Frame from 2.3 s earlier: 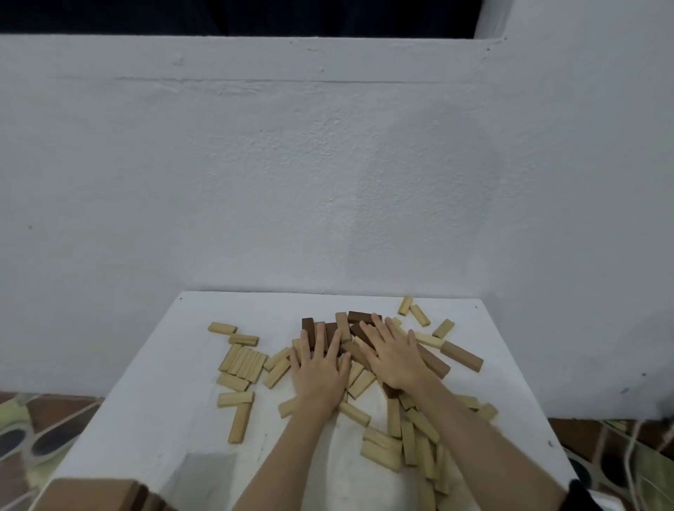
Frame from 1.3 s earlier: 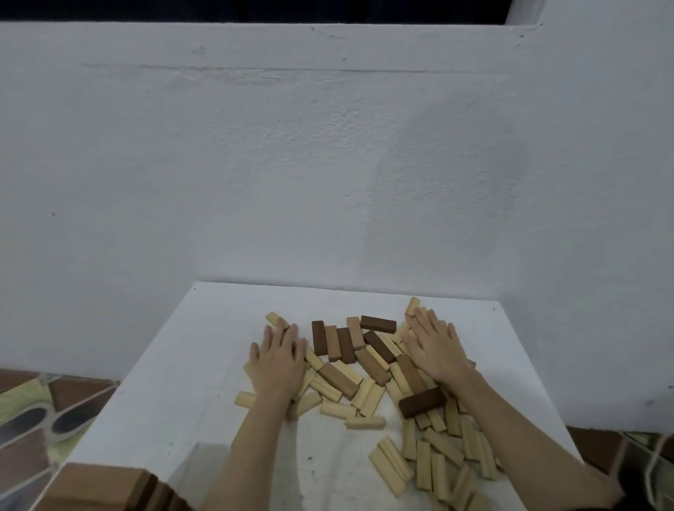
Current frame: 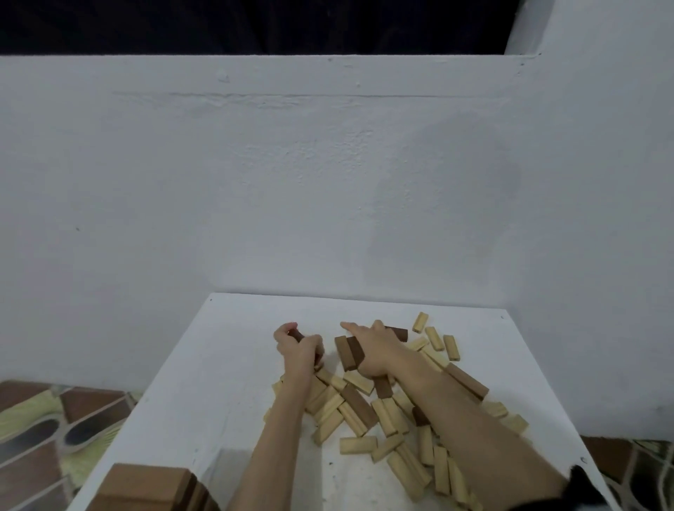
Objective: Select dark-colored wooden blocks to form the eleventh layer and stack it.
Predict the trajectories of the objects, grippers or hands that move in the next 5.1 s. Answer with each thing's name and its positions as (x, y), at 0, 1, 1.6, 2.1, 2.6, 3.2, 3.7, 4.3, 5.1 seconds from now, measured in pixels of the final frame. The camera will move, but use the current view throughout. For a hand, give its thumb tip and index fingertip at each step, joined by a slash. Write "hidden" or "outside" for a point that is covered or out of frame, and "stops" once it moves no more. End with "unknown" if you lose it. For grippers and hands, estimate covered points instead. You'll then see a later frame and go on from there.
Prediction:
dark brown wooden block: (298, 336) (357, 353) (327, 472) outside outside outside outside outside outside
dark reddish-brown wooden block: (356, 350) hidden outside outside outside outside outside outside outside
medium brown wooden block: (344, 353) (374, 343) (376, 455) outside outside outside outside outside outside
left hand: (322, 344)/(299, 325) (371, 351)/(359, 350) (329, 457)/(338, 430) outside/(336, 474) outside/(331, 473) outside/(321, 468) outside/(321, 462) outside/(342, 462) outside/(352, 463)
right hand: (366, 364)/(343, 320) (399, 319)/(418, 352) (389, 423)/(390, 457) outside (379, 482)/(373, 497) (340, 505)/(338, 479) outside/(356, 452) outside/(368, 474) outside/(363, 480)

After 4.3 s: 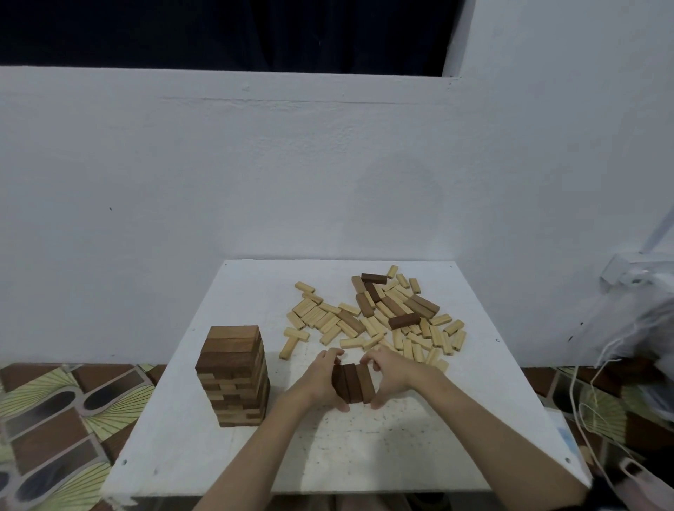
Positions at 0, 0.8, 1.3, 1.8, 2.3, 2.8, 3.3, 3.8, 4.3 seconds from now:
dark brown wooden block: (340, 384) (342, 383) (343, 382) (343, 383) (354, 349) (305, 311) (205, 329) (197, 343) (198, 345)
dark reddish-brown wooden block: (353, 384) (356, 384) (357, 385) (356, 385) (368, 351) (323, 313) (236, 326) (228, 340) (228, 343)
medium brown wooden block: (365, 382) (368, 382) (369, 383) (368, 383) (382, 351) (340, 312) (251, 325) (243, 339) (243, 341)
left hand: (350, 406)/(343, 350) (356, 411)/(350, 350) (356, 411)/(348, 351) (355, 411)/(348, 355) (368, 376)/(360, 320) (320, 337)/(319, 272) (226, 349)/(234, 285) (217, 366)/(228, 300) (218, 368)/(229, 303)
right hand: (369, 406)/(361, 358) (360, 408)/(358, 357) (360, 409)/(357, 361) (359, 408)/(356, 366) (369, 379)/(370, 331) (321, 336)/(328, 290) (230, 348)/(243, 300) (218, 365)/(235, 315) (220, 366)/(236, 317)

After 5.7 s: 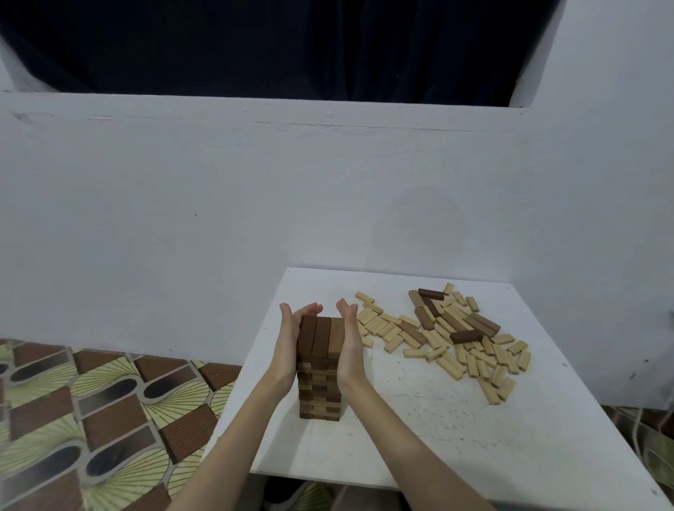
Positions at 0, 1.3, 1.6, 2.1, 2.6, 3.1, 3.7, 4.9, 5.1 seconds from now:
left hand: (287, 302)/(323, 304) (322, 375)/(331, 306) (322, 375)/(330, 308) (325, 376)/(328, 315) (277, 269)/(294, 275) (281, 300)/(314, 302) (287, 302)/(326, 310) (274, 310)/(315, 312) (279, 301)/(320, 302)
right hand: (346, 303)/(337, 297) (326, 378)/(321, 280) (329, 374)/(320, 279) (325, 378)/(319, 279) (337, 307)/(359, 260) (364, 299)/(350, 298) (348, 304)/(334, 299) (369, 322)/(349, 317) (358, 305)/(342, 302)

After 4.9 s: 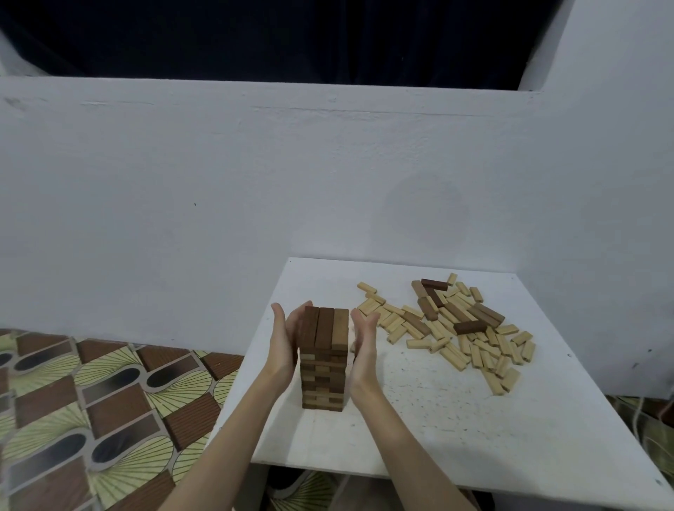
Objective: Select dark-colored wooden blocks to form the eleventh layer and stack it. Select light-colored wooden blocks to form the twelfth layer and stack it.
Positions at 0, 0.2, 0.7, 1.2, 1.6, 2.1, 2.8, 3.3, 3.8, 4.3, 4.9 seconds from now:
left hand: (276, 300)/(317, 302) (281, 292)/(323, 293) (283, 293)/(326, 295) (284, 334)/(328, 344) (292, 338)/(343, 351) (283, 276)/(299, 277) (447, 335)/(448, 332) (429, 324)/(429, 310) (419, 329)/(417, 315) (426, 314)/(419, 321) (421, 316)/(419, 328)
right hand: (373, 313)/(352, 307) (362, 296)/(345, 293) (352, 296)/(339, 290) (366, 334)/(339, 339) (358, 347)/(319, 348) (397, 299)/(391, 299) (492, 342)/(484, 339) (472, 327)/(464, 311) (463, 321)/(460, 311) (465, 317)/(466, 317) (454, 316)/(469, 314)

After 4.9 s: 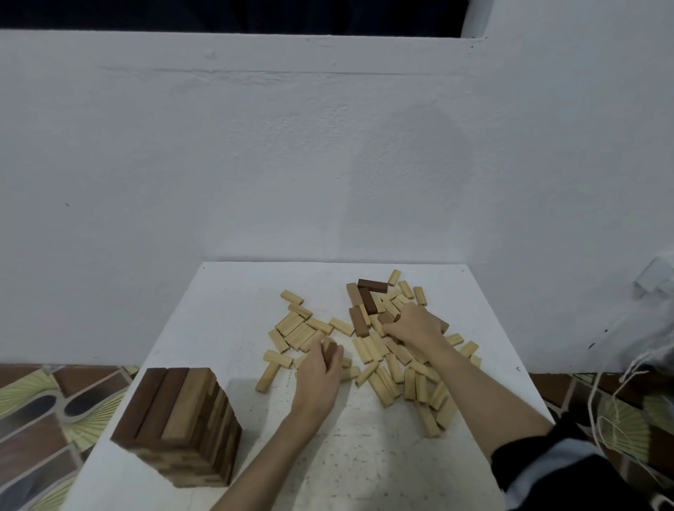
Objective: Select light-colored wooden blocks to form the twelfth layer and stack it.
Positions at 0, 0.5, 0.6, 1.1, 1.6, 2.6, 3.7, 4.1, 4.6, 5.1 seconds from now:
light brown wooden block: (330, 352) (329, 360) (329, 371) (346, 426) (346, 438) (347, 437) (345, 428) stops
light brown wooden block: (386, 319) (390, 334) (388, 337) (362, 401) (345, 414) (345, 421) (344, 413) stops
dark brown wooden block: hidden hidden hidden hidden hidden (354, 389) (343, 398) stops
left hand: (339, 342)/(335, 359) (333, 360)/(331, 368) (338, 369)/(332, 375) (339, 435)/(341, 408) (328, 443)/(339, 378) (336, 452)/(330, 390) (335, 444)/(333, 378) (329, 437)/(316, 381) stops
right hand: (389, 328)/(403, 328) (388, 334)/(397, 347) (385, 334)/(399, 349) (360, 403)/(370, 402) (335, 413)/(355, 413) (362, 386)/(371, 378) (351, 443)/(358, 372) (347, 427)/(364, 372) (368, 411)/(368, 377) (369, 412)/(368, 376)

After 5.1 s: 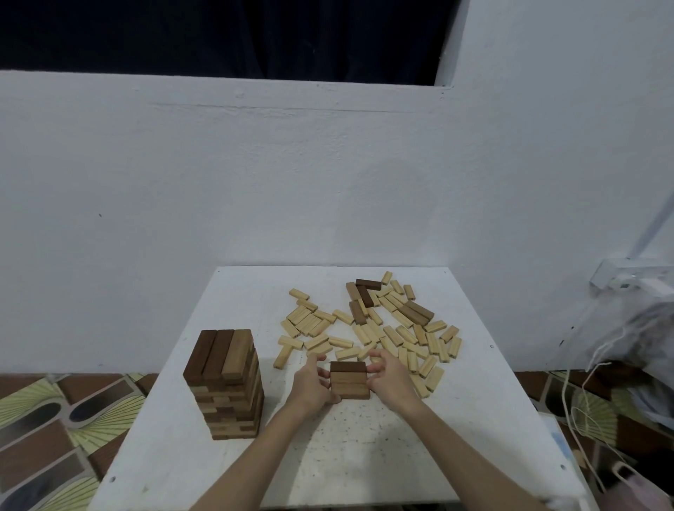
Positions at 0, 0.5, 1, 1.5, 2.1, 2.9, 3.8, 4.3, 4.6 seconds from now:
light brown wooden block: (351, 391) (351, 391) (350, 391) (350, 390) (349, 391) (351, 380) (332, 317) (258, 328) (225, 350)
light brown wooden block: (349, 378) (349, 379) (349, 378) (349, 378) (348, 378) (351, 367) (332, 303) (259, 313) (226, 334)
dark brown wooden block: (349, 367) (349, 367) (348, 367) (349, 366) (348, 367) (350, 356) (332, 290) (259, 299) (226, 320)
left hand: (340, 403)/(326, 360) (340, 401)/(327, 361) (338, 394)/(325, 359) (337, 390)/(321, 357) (337, 392)/(320, 359) (337, 383)/(322, 350) (314, 319)/(303, 284) (234, 331)/(227, 294) (203, 351)/(195, 313)
right hand: (370, 380)/(368, 354) (368, 381)/(367, 356) (369, 385)/(368, 359) (371, 382)/(370, 361) (365, 382)/(370, 363) (371, 375)/(372, 356) (353, 313)/(362, 291) (286, 324)/(294, 296) (251, 344)/(263, 314)

